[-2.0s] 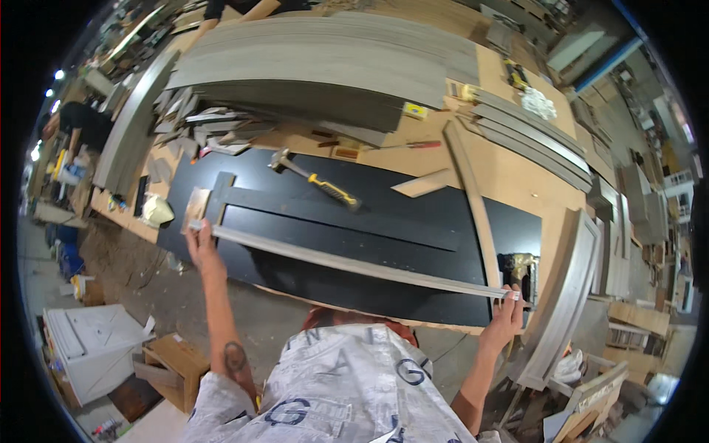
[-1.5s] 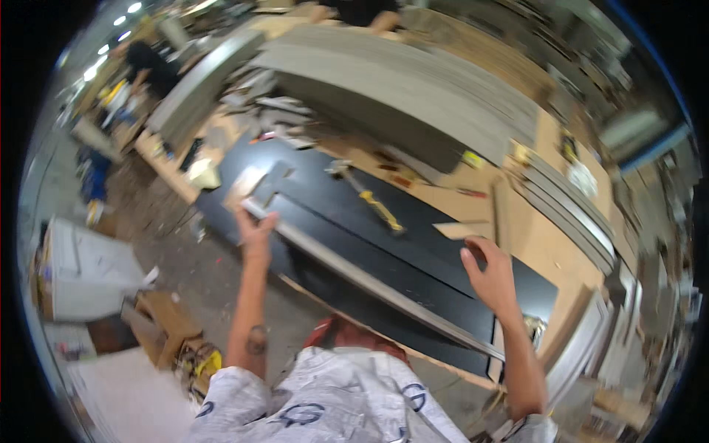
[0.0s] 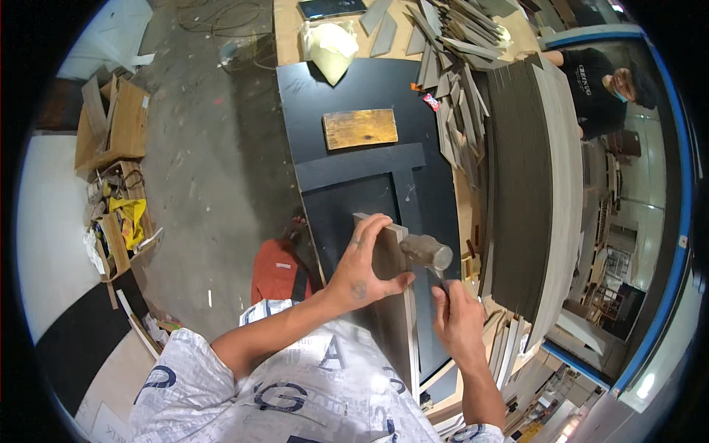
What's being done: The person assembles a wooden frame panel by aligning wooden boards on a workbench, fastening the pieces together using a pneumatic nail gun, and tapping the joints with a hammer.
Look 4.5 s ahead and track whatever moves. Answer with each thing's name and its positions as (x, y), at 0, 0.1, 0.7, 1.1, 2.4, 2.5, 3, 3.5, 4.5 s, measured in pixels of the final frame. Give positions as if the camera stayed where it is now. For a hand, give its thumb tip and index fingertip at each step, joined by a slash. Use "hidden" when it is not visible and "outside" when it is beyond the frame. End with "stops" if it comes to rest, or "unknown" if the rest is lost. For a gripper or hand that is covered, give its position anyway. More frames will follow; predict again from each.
gray wooden frame panel: (397, 310) (402, 312) (407, 325) (408, 318) (407, 388) (408, 395) (411, 398) outside (379, 317)
hammer with yellow and black handle: (445, 288) (457, 304) (444, 335) (430, 343) (390, 442) outside (380, 431) outside (393, 410)
left hand: (412, 281)/(393, 219) (416, 281)/(397, 220) (414, 256)/(405, 221) (406, 258)/(426, 243) (393, 408)/(413, 418) (395, 413)/(413, 423) (402, 406)/(416, 419) outside (386, 239)/(371, 188)
right hand: (436, 295)/(446, 297) (437, 296)/(448, 301) (429, 333)/(437, 339) (423, 342)/(431, 349) (389, 442)/outside outside (388, 429)/(376, 428) outside/(419, 436) (391, 404)/(405, 392)

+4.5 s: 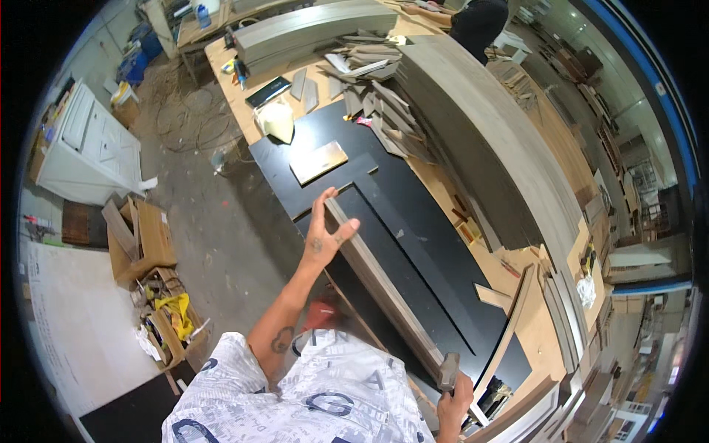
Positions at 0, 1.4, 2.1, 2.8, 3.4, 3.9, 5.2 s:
gray wooden frame panel: (382, 290) (375, 281) (374, 283) (371, 287) (372, 287) (378, 276) (374, 314)
hammer with yellow and black handle: (450, 393) (427, 263) (407, 284) (369, 209) (379, 225) (441, 304) (415, 285)
left hand: (351, 218)/(330, 192) (363, 227)/(346, 206) (358, 226)/(345, 207) (364, 223)/(342, 206) (359, 222)/(345, 203) (344, 217)/(357, 214) (351, 247)/(349, 226)
right hand: (448, 390)/(454, 370) (415, 260)/(416, 271) (398, 281)/(410, 288) (365, 214)/(385, 219) (369, 229)/(386, 237) (432, 301)/(438, 308) (411, 285)/(417, 292)

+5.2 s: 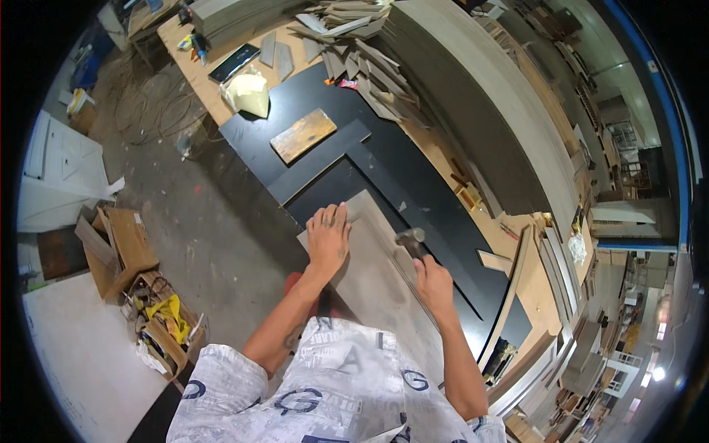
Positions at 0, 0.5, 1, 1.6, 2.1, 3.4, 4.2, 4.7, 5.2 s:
gray wooden frame panel: (382, 297) (382, 295) (384, 285) (392, 291) (391, 290) (398, 290) (419, 304) (412, 288) (394, 288)
hammer with yellow and black handle: (422, 261) (386, 209) (391, 230) (357, 235) (354, 235) (400, 412) (411, 411) (415, 330) (383, 255)
left hand: (349, 228)/(343, 205) (350, 226)/(339, 204) (354, 224)/(340, 201) (341, 247)/(316, 246) (339, 245)/(312, 238) (316, 255)/(339, 240) (428, 367)/(435, 352) (318, 256)/(335, 241) (321, 259)/(336, 240)
right hand: (418, 263)/(424, 268) (380, 212)/(388, 217) (386, 229)/(393, 231) (354, 247)/(361, 247) (351, 241)/(360, 241) (401, 410)/(395, 415) (411, 409)/(405, 415) (406, 330)/(414, 327) (375, 251)/(383, 255)

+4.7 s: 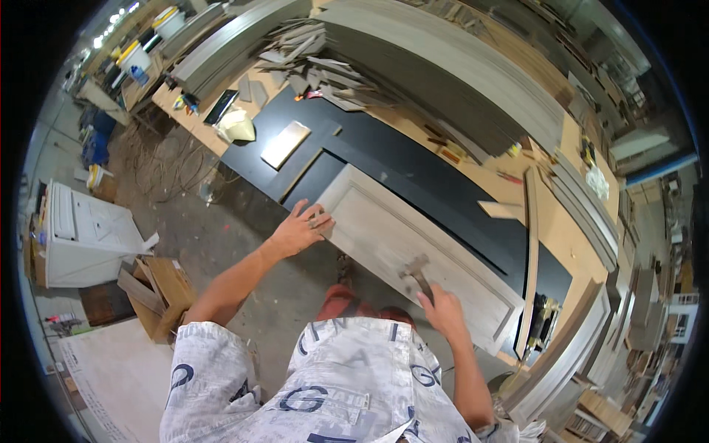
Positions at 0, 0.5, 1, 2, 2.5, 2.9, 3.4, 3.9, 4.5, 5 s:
gray wooden frame panel: (419, 253) (397, 254) (395, 257) (397, 259) (389, 254) (390, 252) (390, 251) (385, 259) (390, 254) (395, 254)
hammer with yellow and black handle: (430, 293) (378, 224) (375, 228) (372, 229) (377, 232) (380, 231) (408, 207) (380, 178) (383, 183) (387, 172)
left hand: (322, 241)/(333, 222) (326, 243)/(335, 222) (326, 245)/(336, 225) (322, 250)/(335, 227) (310, 237)/(306, 227) (322, 230)/(319, 225) (353, 201)/(344, 184) (349, 213)/(334, 200) stops
right hand: (420, 295)/(429, 291) (372, 224)/(384, 227) (370, 230)/(381, 232) (368, 232)/(380, 236) (374, 233)/(386, 236) (374, 233)/(386, 235) (399, 210)/(410, 212) (377, 182)/(387, 182) (378, 187)/(388, 187) (381, 175)/(390, 174)

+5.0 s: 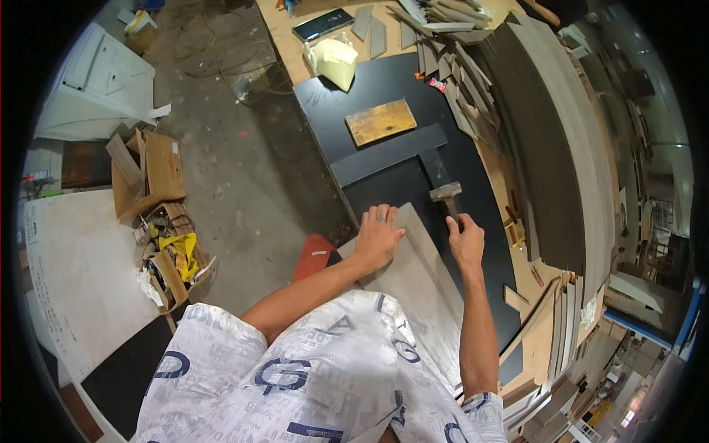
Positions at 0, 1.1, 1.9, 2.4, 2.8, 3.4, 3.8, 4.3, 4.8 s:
gray wooden frame panel: (419, 299) (422, 303) (453, 276) (458, 282) (454, 285) (449, 282) (446, 319) (470, 323) (449, 270)
hammer with yellow and black handle: (458, 221) (478, 229) (478, 229) (475, 217) (478, 289) (457, 270) (434, 225) (467, 259) (472, 272)
left hand: (402, 234)/(396, 212) (406, 243)/(426, 229) (447, 234)/(455, 213) (447, 215)/(447, 193) (444, 214)/(442, 198) (442, 211)/(443, 197) (427, 174)/(435, 179) (443, 189)/(448, 198) (443, 197)/(444, 205)
right hand: (450, 218)/(456, 219) (427, 281)/(446, 269) (464, 293)/(465, 287) (462, 208)/(470, 206) (471, 280)/(478, 270) (446, 265)/(450, 268) (429, 229)/(440, 228) (466, 251)/(471, 254) (460, 252)/(470, 259)

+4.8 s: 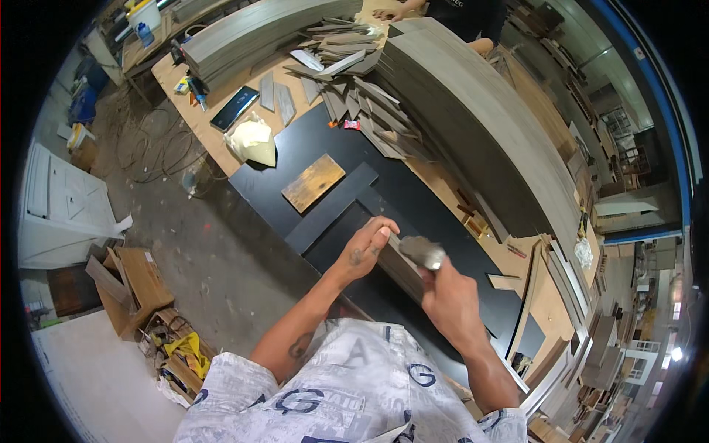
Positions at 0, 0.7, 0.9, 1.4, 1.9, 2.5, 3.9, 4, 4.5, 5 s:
gray wooden frame panel: (419, 288) (434, 297) (433, 292) (430, 297) (428, 297) (412, 319) (474, 388) (485, 409) (508, 400) (528, 400)
hammer with yellow and black handle: (438, 282) (455, 244) (448, 251) stops
left hand: (386, 229)/(393, 233) (405, 248)/(396, 230) (397, 244)/(391, 223) (398, 249)/(370, 232) (391, 238)/(369, 219) (358, 251)/(342, 237) (473, 344)/(473, 333) (518, 382)/(515, 374) (484, 420)/(478, 415) (459, 336)/(457, 327)
right hand: (418, 271)/(430, 273) (447, 233)/(454, 225) (436, 255)/(435, 240) (468, 332)/(477, 321) (517, 388)/(515, 380) (479, 379)/(484, 381) outside outside outside (502, 403)/(508, 402)

